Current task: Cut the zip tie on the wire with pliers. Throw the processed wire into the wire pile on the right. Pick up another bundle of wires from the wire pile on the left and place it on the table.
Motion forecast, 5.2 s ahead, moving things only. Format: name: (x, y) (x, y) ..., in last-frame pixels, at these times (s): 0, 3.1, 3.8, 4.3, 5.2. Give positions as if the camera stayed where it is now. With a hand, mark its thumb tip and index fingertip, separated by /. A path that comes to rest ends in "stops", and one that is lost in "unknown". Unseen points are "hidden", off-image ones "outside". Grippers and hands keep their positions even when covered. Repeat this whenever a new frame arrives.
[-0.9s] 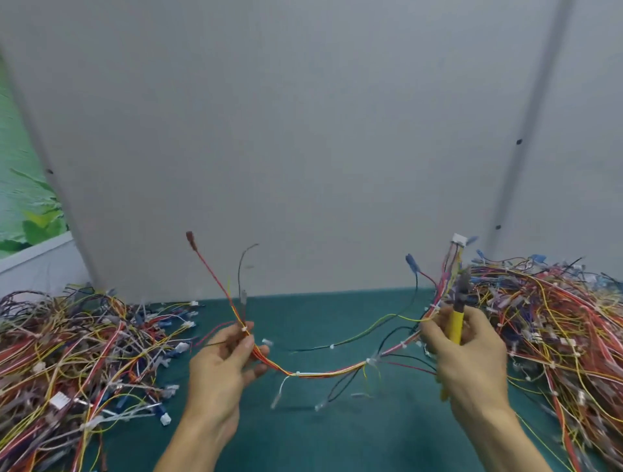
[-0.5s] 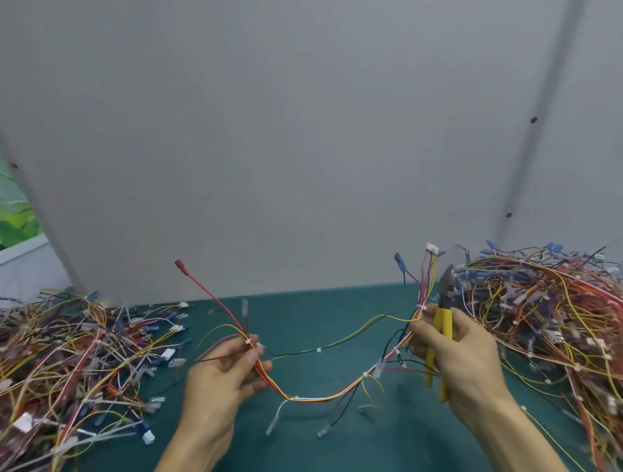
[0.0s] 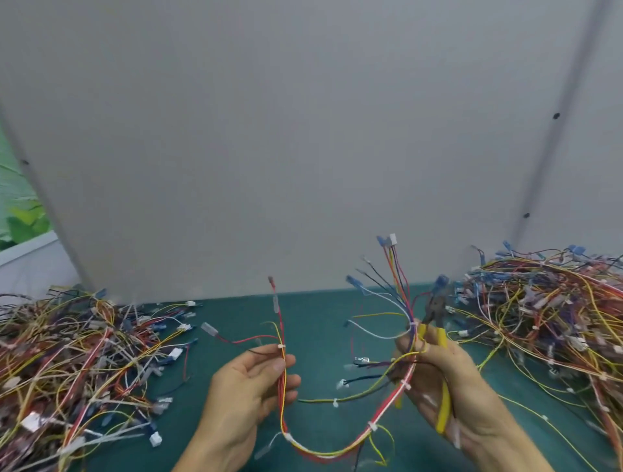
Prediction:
yellow-handled cutting pliers: (435, 336) (421, 305) (375, 435) (379, 436) (388, 419)
multicolored wire harness: hidden hidden hidden (99, 419) (148, 431)
left hand: (282, 366)/(283, 354) (294, 385)/(286, 374) (146, 336)/(162, 320) (137, 364)/(140, 357) (219, 287)/(222, 285)
right hand: (400, 351)/(401, 338) (425, 323)/(417, 299) (387, 424)/(395, 434) (384, 435)/(394, 437) (370, 426)/(374, 410)

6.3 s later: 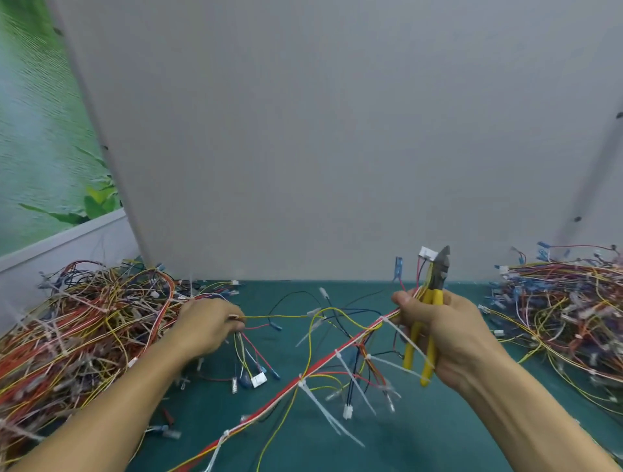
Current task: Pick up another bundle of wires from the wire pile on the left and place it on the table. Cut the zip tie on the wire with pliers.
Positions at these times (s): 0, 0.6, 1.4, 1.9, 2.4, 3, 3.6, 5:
yellow-handled cutting pliers: (433, 297) (535, 296) (542, 308) (570, 314) (571, 381) (478, 380) (597, 396) (472, 427)
multicolored wire harness: (300, 381) (378, 375) (382, 394) (385, 395) (349, 395) (347, 401) outside outside
left hand: (244, 319)/(245, 321) (254, 306)/(264, 285) (316, 429)/(312, 398) (378, 358)/(390, 364) (343, 303)/(343, 281) (249, 403)/(283, 394) (252, 392)/(267, 388) (284, 385)/(315, 370)
right hand: (392, 298)/(397, 301) (502, 262)/(509, 273) (512, 280)/(514, 276) (521, 288)/(521, 290) (524, 375)/(525, 372) (472, 386)/(472, 383) (552, 422)/(538, 388) (451, 425)/(445, 403)

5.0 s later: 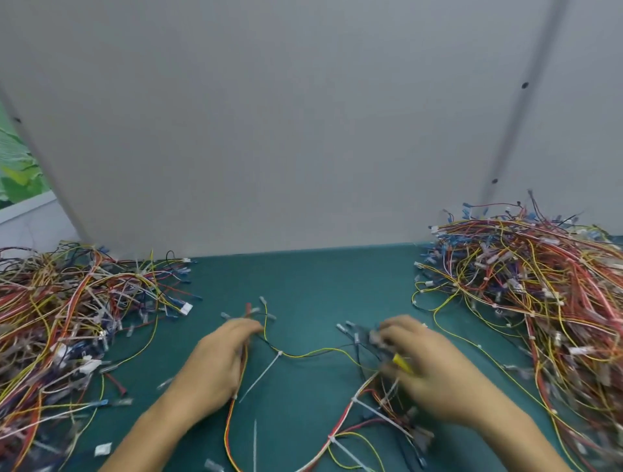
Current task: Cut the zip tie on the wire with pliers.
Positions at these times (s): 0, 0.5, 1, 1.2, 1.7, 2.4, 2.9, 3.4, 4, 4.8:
yellow-handled cutting pliers: (394, 358) (427, 339) (412, 330) (329, 342) (353, 300) (420, 284) (407, 358) (424, 345) (446, 347) (428, 338)
multicolored wire harness: (316, 457) (304, 462) (308, 464) (307, 462) (307, 448) (305, 445) (343, 411) (347, 391) (349, 388) (357, 395)
left hand: (234, 345)/(263, 330) (223, 365)/(214, 324) (224, 367)/(216, 334) (230, 366)/(215, 333) (228, 353)/(220, 323) (296, 362)/(297, 348) (369, 396)/(374, 381) (348, 394)/(359, 390) (376, 349)/(385, 332) (386, 355)/(384, 355)
right hand: (377, 358)/(374, 342) (411, 345)/(421, 343) (396, 334)/(414, 336) (323, 339)/(322, 334) (357, 309)/(360, 302) (395, 282)/(399, 272) (401, 367)/(400, 354) (415, 359)/(417, 336) (424, 355)/(435, 354) (425, 344)/(426, 339)

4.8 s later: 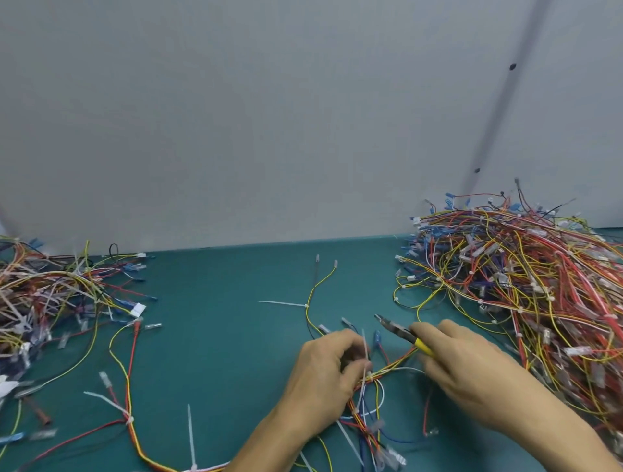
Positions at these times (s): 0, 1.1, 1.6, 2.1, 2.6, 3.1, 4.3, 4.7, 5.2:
yellow-handled cutting pliers: (414, 340) (416, 379) (414, 379) (414, 380) (413, 380) (416, 368) (412, 407) stops
multicolored wire harness: (336, 409) (338, 408) (339, 408) (339, 408) (339, 407) (307, 411) (323, 420) stops
white zip tie tails: (365, 348) (364, 348) (364, 349) (364, 350) (363, 353) (343, 318) (362, 387) (360, 360) (359, 359)
left hand: (368, 359)/(366, 361) (364, 350)/(366, 353) (364, 351)/(366, 355) (366, 352)/(368, 355) (367, 352)/(369, 355) (348, 325)/(346, 327) (369, 402)/(373, 392) (362, 383)/(359, 390) (363, 382)/(357, 390)
right hand: (411, 347)/(412, 340) (421, 411)/(406, 351) (410, 409)/(409, 362) (403, 407)/(410, 365) (402, 407)/(411, 366) (408, 397)/(415, 351) (403, 438)/(411, 387) (406, 439)/(413, 389) (405, 432)/(406, 383)

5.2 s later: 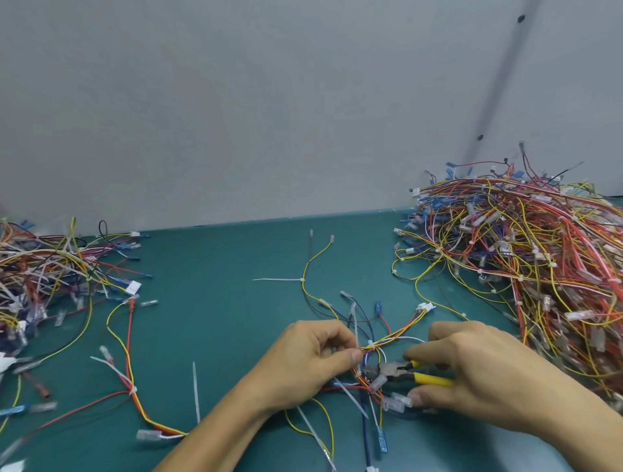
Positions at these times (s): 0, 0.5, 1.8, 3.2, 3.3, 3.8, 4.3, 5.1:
yellow-handled cutting pliers: (411, 373) (407, 374) (398, 363) (379, 365) (379, 365) (378, 362) (376, 362) (369, 353)
multicolored wire harness: (318, 387) (318, 388) (280, 405) (301, 400) (302, 398) (299, 395) (299, 394) (275, 404)
white zip tie tails: (355, 329) (357, 336) (284, 286) (322, 344) (321, 337) (319, 334) (318, 332) (267, 303)
left hand: (359, 351)/(354, 359) (361, 354)/(355, 361) (287, 315)/(296, 304) (348, 360)/(335, 353) (338, 344)/(332, 354) (330, 343)/(328, 357) (331, 341)/(326, 357) (266, 337)/(290, 334)
right hand: (400, 398)/(403, 352) (397, 394)/(409, 356) (394, 366)/(380, 333) (393, 362)/(379, 340) (394, 361)/(380, 340) (393, 356)/(367, 333) (395, 356)/(380, 342) (381, 352)/(369, 336)

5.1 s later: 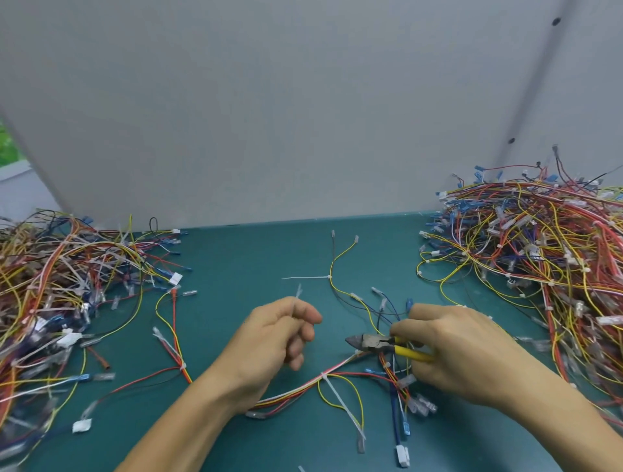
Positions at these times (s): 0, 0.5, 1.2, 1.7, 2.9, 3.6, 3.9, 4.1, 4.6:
yellow-handled cutting pliers: (392, 347) (388, 343) (373, 373) (363, 378) (354, 356) (297, 396) (298, 394) (299, 396) (304, 395)
multicolored wire harness: (304, 387) (307, 386) (304, 387) (301, 391) (297, 396) (278, 403) (288, 395) stops
white zip tie tails: (297, 296) (318, 365) (306, 340) (305, 342) (222, 281) (228, 337) (249, 353) stops
left hand: (296, 327)/(318, 325) (341, 390)/(337, 363) (319, 350)/(319, 354) (323, 357)/(327, 360) (232, 306)/(251, 297) (245, 369)/(247, 353) (262, 365)/(264, 368) (265, 364)/(267, 366) (263, 362)/(260, 369)
right hand: (405, 347)/(392, 332) (409, 360)/(397, 347) (384, 377)/(369, 353) (380, 379)/(371, 360) (348, 369)/(354, 352) (279, 404)/(300, 379) (291, 398)/(320, 397) (289, 399)/(314, 386) (318, 430)/(329, 405)

